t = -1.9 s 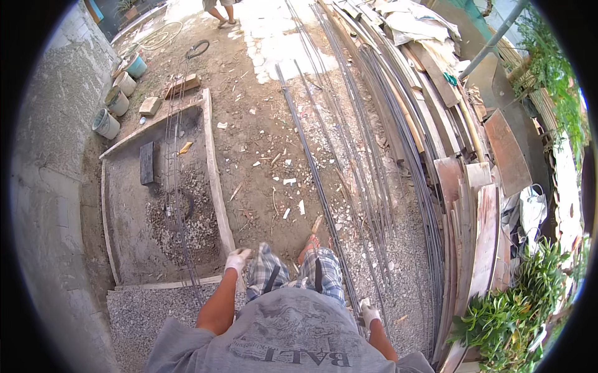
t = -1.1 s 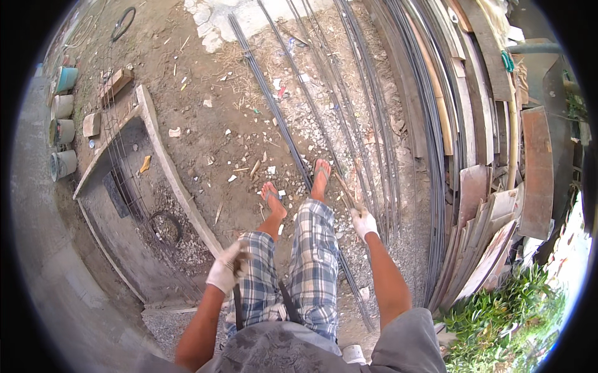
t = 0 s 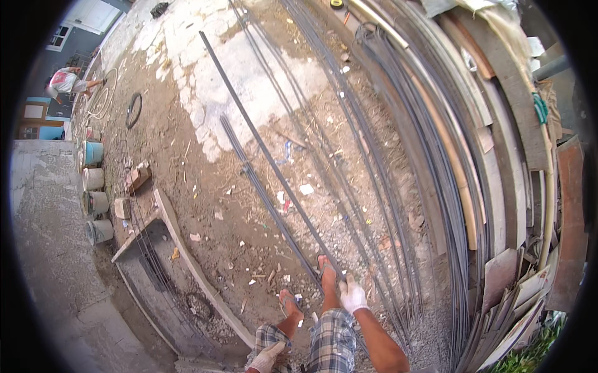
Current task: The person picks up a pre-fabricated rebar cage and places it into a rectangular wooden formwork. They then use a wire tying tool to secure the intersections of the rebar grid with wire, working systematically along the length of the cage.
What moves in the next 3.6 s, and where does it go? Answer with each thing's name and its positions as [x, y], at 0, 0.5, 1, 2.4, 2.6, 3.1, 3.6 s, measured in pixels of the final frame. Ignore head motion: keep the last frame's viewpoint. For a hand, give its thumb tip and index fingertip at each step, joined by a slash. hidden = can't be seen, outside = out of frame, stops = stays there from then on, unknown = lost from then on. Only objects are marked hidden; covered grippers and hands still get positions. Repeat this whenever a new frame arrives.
long steel rebar rod: [313, 231] [201, 111] hidden outside outside outside outside
left hand: [277, 350]/[279, 340] [353, 330]/[363, 317] outside outside outside outside [212, 1]/[206, 11]
right hand: [342, 283]/[347, 280] [277, 270]/[301, 252] [420, 255]/[426, 245] [399, 50]/[412, 73] [468, 133]/[475, 163] outside/[443, 12] [421, 1]/[428, 10]

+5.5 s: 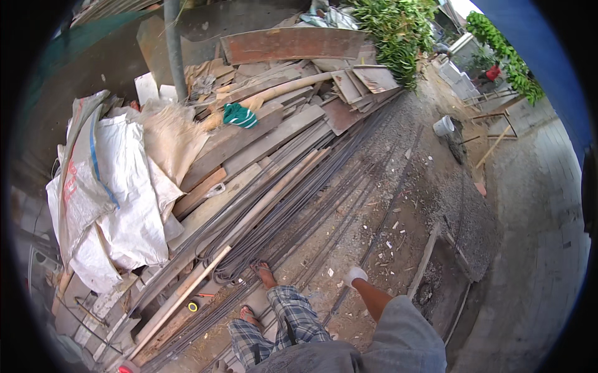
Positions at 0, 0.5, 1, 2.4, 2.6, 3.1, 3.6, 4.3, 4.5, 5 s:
long tied rebar cage: hidden [426, 315] [426, 315] [426, 315] [426, 315] [426, 315] [429, 314] [421, 303] [424, 310] [415, 318]
left hand: [220, 361]/[220, 361] [161, 292]/[160, 297] [306, 318]/[301, 316] [420, 308]/[414, 303] [411, 324]/[405, 320] [414, 342]/[410, 339] [399, 353]/[397, 350] [395, 356]/[393, 353] stops
right hand: [336, 275]/[344, 265] outside outside outside outside outside [410, 338]/[408, 339] [400, 333]/[398, 333] [404, 335]/[402, 335] [399, 339]/[397, 340]

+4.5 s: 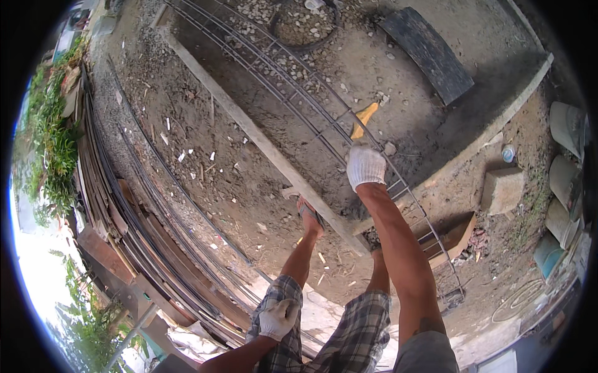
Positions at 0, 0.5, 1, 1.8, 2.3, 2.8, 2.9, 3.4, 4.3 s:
long tied rebar cage: [280, 79] [302, 108] [304, 109] [303, 113] [321, 121] [322, 125] [321, 127] [321, 128] [349, 146]
right hand: [354, 156]/[357, 157] [367, 167]/[371, 165] [370, 181]/[374, 177] [382, 198]/[383, 196] [407, 231]/[414, 225] [403, 234]/[406, 230] [406, 238]/[412, 229] [397, 229]/[397, 226] [419, 254]/[423, 251]

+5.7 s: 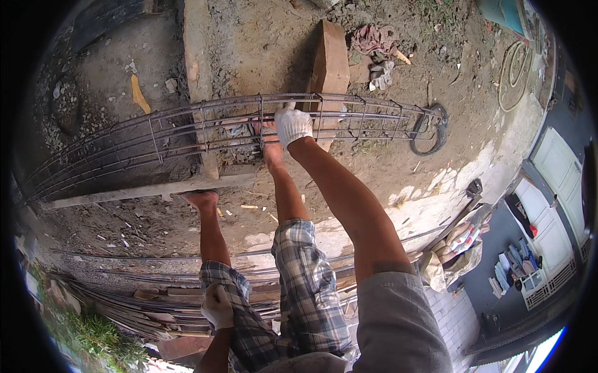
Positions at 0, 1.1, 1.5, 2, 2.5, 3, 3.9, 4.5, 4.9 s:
long tied rebar cage: [117, 147] [113, 153] [101, 153] [40, 165] stops
left hand: [219, 288]/[216, 286] [220, 289]/[218, 287] [224, 282]/[220, 279] [203, 310]/[200, 298] [201, 322]/[204, 315] [226, 317]/[230, 315] [141, 311]/[144, 309] [63, 308]/[64, 303] unknown
right hand: [282, 121]/[284, 115] [289, 123]/[290, 118] [313, 122]/[317, 118] [379, 164]/[379, 161] [164, 233]/[177, 221] [116, 266]/[118, 247] [37, 241]/[38, 231] [45, 265]/[48, 260] unknown

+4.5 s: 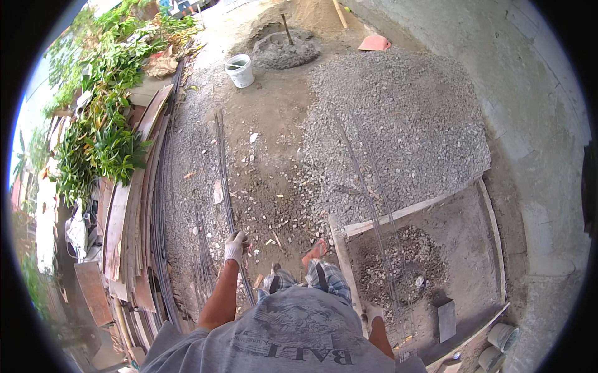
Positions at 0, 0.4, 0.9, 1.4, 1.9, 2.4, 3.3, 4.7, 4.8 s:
steel rebar bending key: [350, 190] [350, 190] [350, 190] [343, 192] [343, 196] [331, 224] [218, 251] hidden hidden
wire tying pincers: [346, 192] [346, 192] [346, 192] [346, 192] hidden hidden [289, 137] hidden hidden
left hand: [241, 231]/[242, 230] [277, 183]/[279, 187] [307, 170]/[306, 177] [285, 170]/[293, 183] [291, 172]/[292, 186] [340, 167]/[338, 162] [285, 138]/[284, 142] [403, 330]/[400, 327] [405, 349]/[405, 346]
right hand: [365, 302]/[364, 304] [396, 248]/[395, 249] [347, 215]/[343, 221] [348, 197]/[345, 201] [337, 207]/[333, 208] [319, 237]/[315, 238] [212, 249]/[212, 256] [234, 356]/[229, 347] [239, 365]/[234, 357]

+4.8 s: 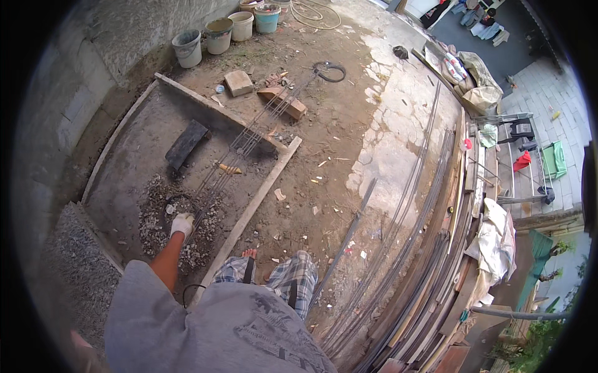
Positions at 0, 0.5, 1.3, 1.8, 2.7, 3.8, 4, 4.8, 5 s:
steel rebar bending key: hidden hidden [406, 125] [395, 84] hidden [248, 14] [251, 15] [259, 68] [259, 68]
wire tying pincers: hidden hidden [279, 106] [289, 119] [324, 83] [329, 23] [324, 22] [274, 60] [261, 71]
left hand: [191, 217]/[191, 216] [260, 182]/[259, 184] [277, 96]/[276, 99] [279, 114]/[279, 115] [322, 77]/[321, 81] [332, 19]/[331, 24] [328, 19]/[327, 24] [274, 60]/[273, 64] [266, 66]/[266, 70]
right hand: [332, 335]/[330, 338] [375, 261]/[369, 269] [417, 127]/[414, 131] [400, 85]/[400, 90] [325, 12]/[321, 13] [244, 19]/[242, 19] [247, 21]/[243, 23] [239, 73]/[236, 74] [231, 57]/[231, 59]

